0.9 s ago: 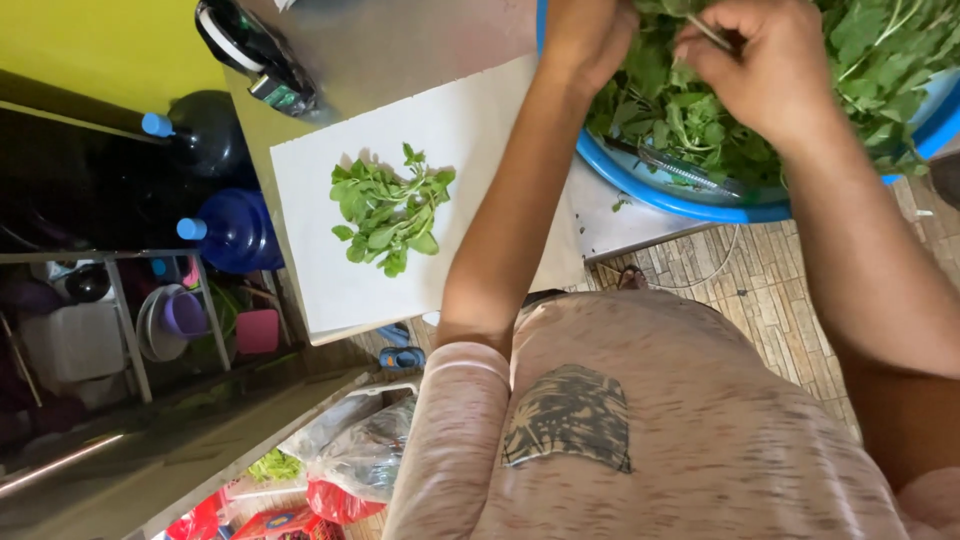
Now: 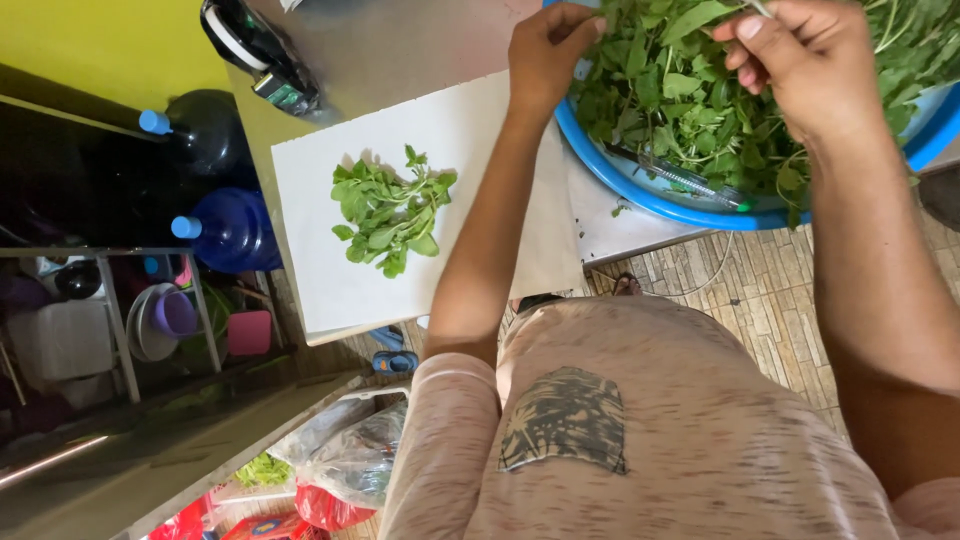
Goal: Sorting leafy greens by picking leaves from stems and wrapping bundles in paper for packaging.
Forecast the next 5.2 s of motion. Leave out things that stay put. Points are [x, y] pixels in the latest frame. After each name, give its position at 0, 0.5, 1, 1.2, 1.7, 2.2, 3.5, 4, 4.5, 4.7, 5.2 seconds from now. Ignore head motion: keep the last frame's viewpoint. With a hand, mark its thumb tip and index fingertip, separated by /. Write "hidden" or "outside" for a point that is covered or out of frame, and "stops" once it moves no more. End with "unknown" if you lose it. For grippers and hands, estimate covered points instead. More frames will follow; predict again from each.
leafy green sprig: [735, 8] [737, 8] [702, 60] [702, 70] [648, 101] [308, 182] [349, 216] stops
bunch of long-stemmed greens: hidden hidden hidden hidden hidden hidden [660, 74] [763, 32] [633, 29] [576, 57] [604, 50]
left hand: [600, 22]/[602, 23] [617, 22]/outside [691, 62]/[710, 57] [703, 71]/[725, 55] [669, 50]/[699, 22] [407, 101]/[397, 113] [509, 167]/[509, 149] [643, 121]/[653, 96] [610, 3]/[635, 13] [559, 11]/[583, 55] [609, 21]/[635, 18]
right hand: [743, 22]/[724, 28] [743, 27]/[725, 32] [725, 71]/[715, 65] [720, 108]/[707, 95] [696, 121]/[687, 121] [601, 193]/[592, 175] [650, 120]/[659, 95] [752, 90]/[749, 60] [692, 60]/[683, 85] [633, 133]/[650, 153] [704, 83]/[690, 87]

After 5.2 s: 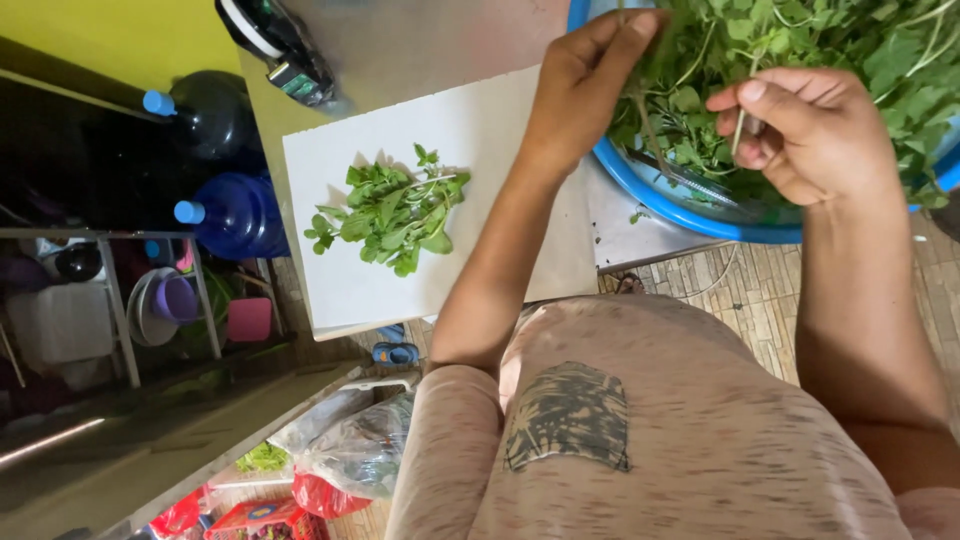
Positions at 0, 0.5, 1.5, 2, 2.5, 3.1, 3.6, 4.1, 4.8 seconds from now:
bunch of long-stemmed greens: [638, 52] [696, 46] [894, 12] [878, 20] [819, 7] [796, 4] [773, 5] [747, 14] [772, 7]
small leafy sprig with curved stem: hidden hidden hidden [702, 44] [718, 28] [683, 34] [699, 48] [707, 14] [678, 48]
left hand: [646, 23]/[671, 21] [640, 12]/[646, 54] [700, 75]/[683, 57] [709, 12]/outside [716, 26]/outside [668, 30]/[691, 15] [686, 58]/[666, 87] outside/[672, 41] outside
right hand: [736, 91]/[721, 94] [691, 105]/[674, 104] [876, 48]/[853, 30] [837, 50]/[818, 51] [778, 29]/[763, 24] [771, 33]/[761, 51] [769, 42]/[774, 63] [747, 59]/[756, 77] [735, 57]/[710, 74]

